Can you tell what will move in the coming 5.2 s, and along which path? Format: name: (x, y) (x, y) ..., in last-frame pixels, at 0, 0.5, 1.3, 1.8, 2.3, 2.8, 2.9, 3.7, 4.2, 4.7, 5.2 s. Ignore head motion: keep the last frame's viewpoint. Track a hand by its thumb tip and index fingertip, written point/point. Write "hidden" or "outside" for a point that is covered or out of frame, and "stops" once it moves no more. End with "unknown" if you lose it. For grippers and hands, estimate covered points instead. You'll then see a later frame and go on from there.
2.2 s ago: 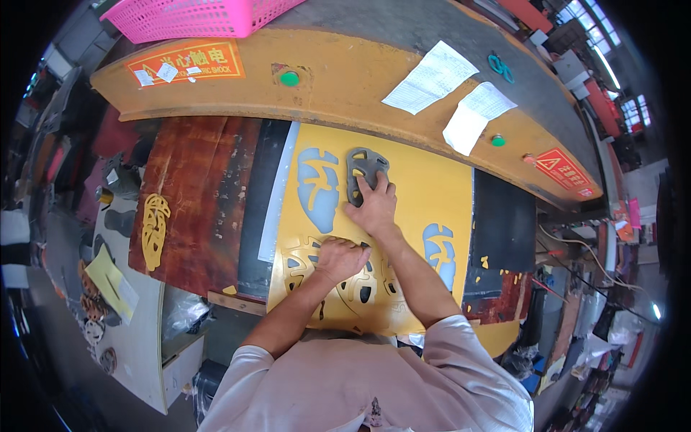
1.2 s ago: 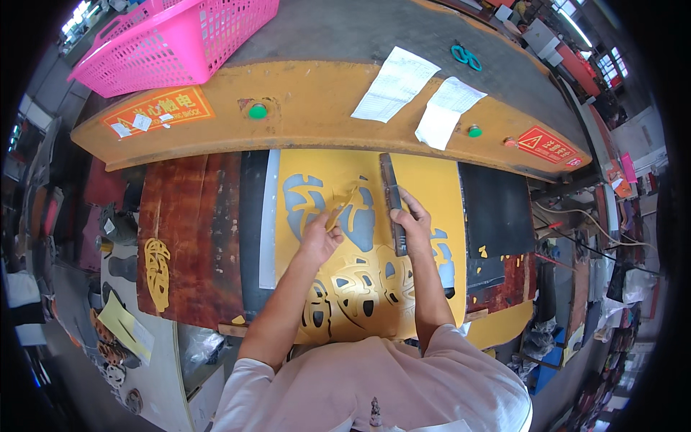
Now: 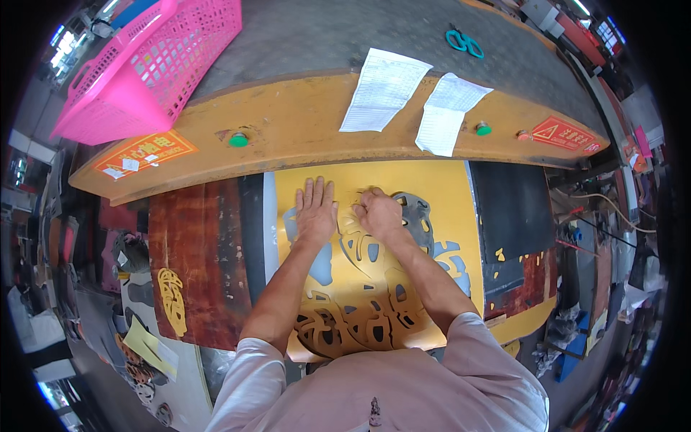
yellow perforated shoe upper piece: (360, 240) (362, 244) (363, 238) (358, 240) (361, 235) (363, 238) (361, 237) (381, 235) (362, 241) (360, 234) (362, 231)
left hand: (334, 203)/(328, 183) (354, 214)/(358, 191) (345, 223)/(344, 211) (326, 228)/(322, 231) (330, 201)/(338, 204) (327, 199)/(332, 202) (327, 200)/(331, 204) (330, 207)/(332, 208) (326, 207)/(323, 218) (327, 189)/(333, 192) (334, 183)/(334, 182)
right hand: (356, 206)/(363, 201) (360, 213)/(360, 209) (356, 266)/(366, 244) (348, 278)/(358, 257) (353, 256)/(365, 266) (339, 207)/(348, 202) (343, 207)/(350, 205) (349, 200)/(357, 198) (343, 212)/(349, 212) (354, 194)/(360, 199) (340, 198)/(348, 198)

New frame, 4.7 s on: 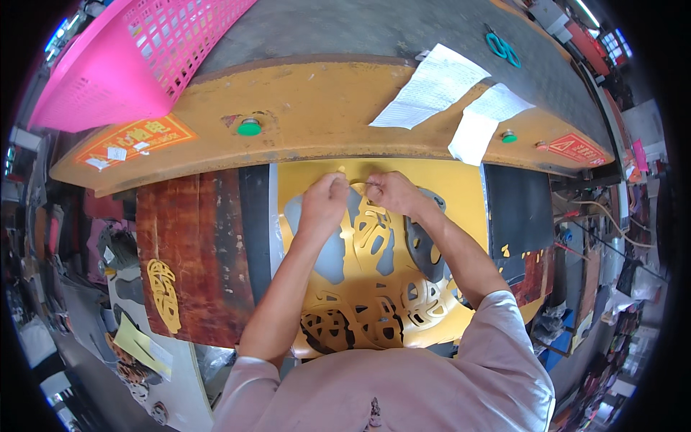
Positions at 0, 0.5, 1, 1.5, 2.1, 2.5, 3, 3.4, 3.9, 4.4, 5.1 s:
yellow perforated shoe upper piece: (371, 230) (372, 226) (374, 242) (379, 241) (374, 238) (375, 238) (374, 233) (379, 240) (372, 233) (360, 235) (356, 221)
left hand: (342, 183)/(346, 185) (345, 175)/(345, 174) (344, 178)/(339, 175) (341, 176)/(337, 174) (339, 172)/(335, 170) (340, 172)/(336, 170) (343, 167)/(335, 170) (340, 166)/(330, 168) (358, 187)/(349, 190) (377, 216)/(373, 211) (343, 183)/(346, 183)
right hand: (368, 188)/(373, 194) (351, 191)/(359, 191) (364, 192)/(370, 200) (362, 194)/(376, 198) (350, 203)/(377, 197) (356, 199)/(362, 195) (363, 190)/(366, 189) (368, 193)/(377, 200) (390, 240)/(403, 244) (402, 202)/(403, 189) (373, 200)/(368, 196)

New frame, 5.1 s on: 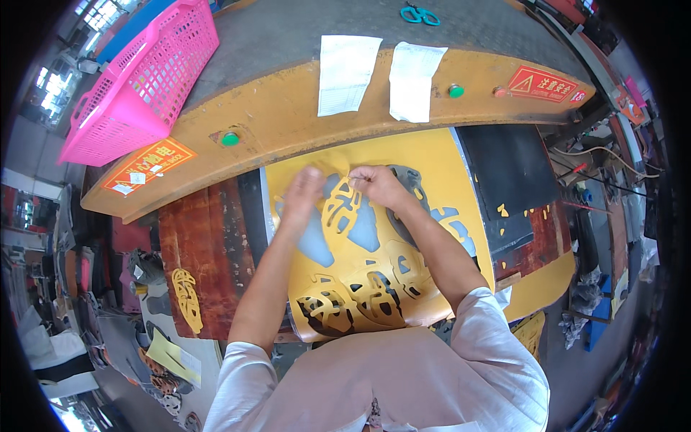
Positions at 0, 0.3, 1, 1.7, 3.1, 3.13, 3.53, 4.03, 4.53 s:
yellow perforated shoe upper piece: (342, 206) (350, 215) (333, 227) (286, 310) (295, 348) (299, 348) (291, 361) (247, 345) (176, 335)
left hand: (317, 172)/(323, 173) (343, 190)/(345, 197) (314, 213)/(323, 215) (270, 278)/(270, 279) (289, 310)/(294, 317) (290, 313)/(292, 319) (295, 331)/(294, 341) (255, 321)/(259, 331) (167, 296)/(179, 307)
right hand: (351, 183)/(346, 181) (367, 168)/(362, 165) (350, 200)/(349, 207) (319, 298)/(314, 293) (301, 307)/(292, 299) (305, 307)/(298, 300) (312, 305)/(310, 303) (279, 287)/(278, 284) (310, 259)/(310, 258)

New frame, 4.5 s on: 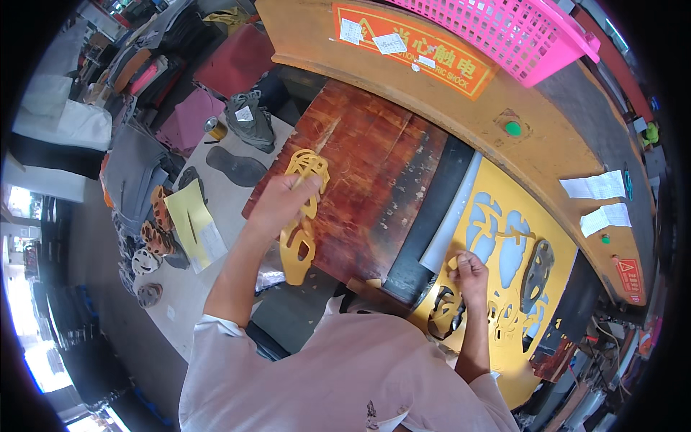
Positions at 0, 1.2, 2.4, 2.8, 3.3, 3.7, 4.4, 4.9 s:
dark metal cutting die: (537, 274) (537, 272) (575, 316) (554, 269) (566, 235) stops
large yellow sheet with cutouts: (505, 270) (505, 270) (505, 270) (505, 270) (504, 258) (524, 220) (528, 214) (525, 213)
yellow perforated shoe upper piece: (299, 232) (367, 116) stops
red-brown sliding board with black mat: (459, 235) (459, 235) (459, 235) (459, 235) (466, 250) (483, 204) (491, 201) (495, 201)
left hand: (316, 178)/(312, 199) (485, 300)/(492, 285) (528, 302)/(535, 289) (498, 328)/(501, 326) (476, 311)/(477, 309) (495, 264)/(494, 263) (498, 248)/(498, 245) (502, 245)/(501, 244)
right hand: (461, 256)/(455, 254) (513, 278)/(532, 265) (552, 325)/(564, 317) (525, 278)/(536, 268) (548, 278)/(550, 274) (564, 275)/(564, 272) (567, 252)/(574, 246) (547, 265)/(549, 262)

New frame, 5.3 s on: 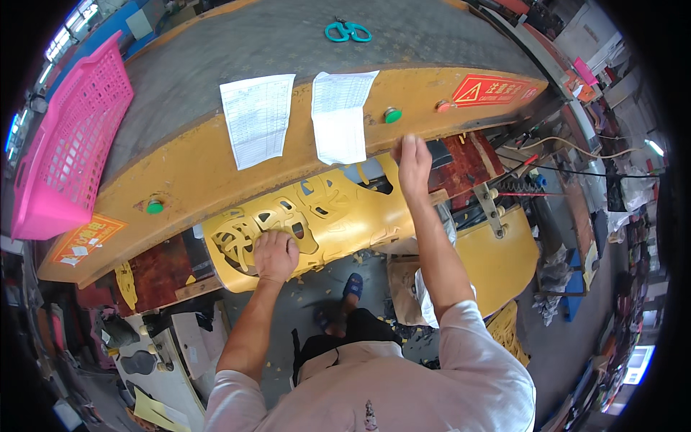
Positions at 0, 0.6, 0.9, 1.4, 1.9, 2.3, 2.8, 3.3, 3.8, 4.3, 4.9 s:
dark metal cutting die: (321, 188) (321, 188) (321, 188) (321, 188) (347, 267) (370, 263) (380, 252) (406, 247) stops
large yellow sheet with cutouts: (302, 189) (306, 195) (303, 192) (310, 230) (328, 279) stops
yellow perforated shoe upper piece: hidden hidden hidden hidden hidden (390, 290) (308, 315) (306, 332) (317, 317) stops
small yellow looped strip: hidden hidden hidden hidden hidden (398, 296) (353, 278) stops
red-brown sliding board with black mat: (289, 197) (299, 196) (286, 199) (300, 230) (313, 273) stops
left hand: (291, 240)/(289, 239) (284, 236)/(281, 234) (283, 238)/(282, 237) (316, 302)/(313, 300) (362, 307)/(361, 305) (400, 293)/(383, 273) (297, 340)/(303, 348) (289, 343)/(287, 335) (320, 272)/(318, 260) (307, 239)/(308, 233) (332, 249)/(322, 240)
right hand: (409, 136)/(400, 149) (370, 197)/(373, 194) (370, 199)/(373, 196) (404, 239)/(405, 235) (345, 274)/(343, 242) (361, 261)/(356, 235) (372, 243)/(359, 230) (393, 258)/(392, 235) (333, 250)/(333, 236) (326, 250)/(331, 236) (328, 228)/(329, 221)

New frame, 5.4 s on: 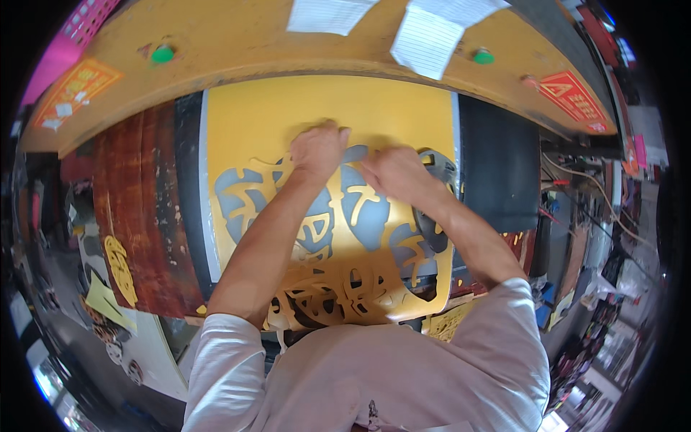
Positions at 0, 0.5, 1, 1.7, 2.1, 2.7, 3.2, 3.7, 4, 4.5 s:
yellow perforated shoe upper piece: (313, 232) (313, 232) (300, 254) (187, 293) (174, 291) (176, 297) (172, 294) (122, 269) (120, 262) (112, 278)
small yellow looped strip: (364, 197) (398, 263) (336, 273) (142, 338) (159, 343) (190, 350) (166, 339) (176, 343) (165, 344) (102, 325)
left hand: (345, 130)/(329, 136) (321, 188)/(320, 182) (285, 231)/(271, 223) (203, 272)/(211, 270) (198, 252)/(204, 246) (180, 285)/(174, 251) (175, 284)/(175, 255) (126, 268)/(116, 261) (148, 273)/(119, 269) (149, 288)/(156, 284)
right hand: (375, 177)/(380, 179) (410, 217)/(398, 219) (361, 221)/(358, 217) (212, 274)/(212, 269) (178, 294)/(178, 287) (258, 240)/(259, 231) (209, 270)/(216, 278) (195, 264)/(211, 270) (190, 279)/(200, 273) (131, 260)/(144, 255)

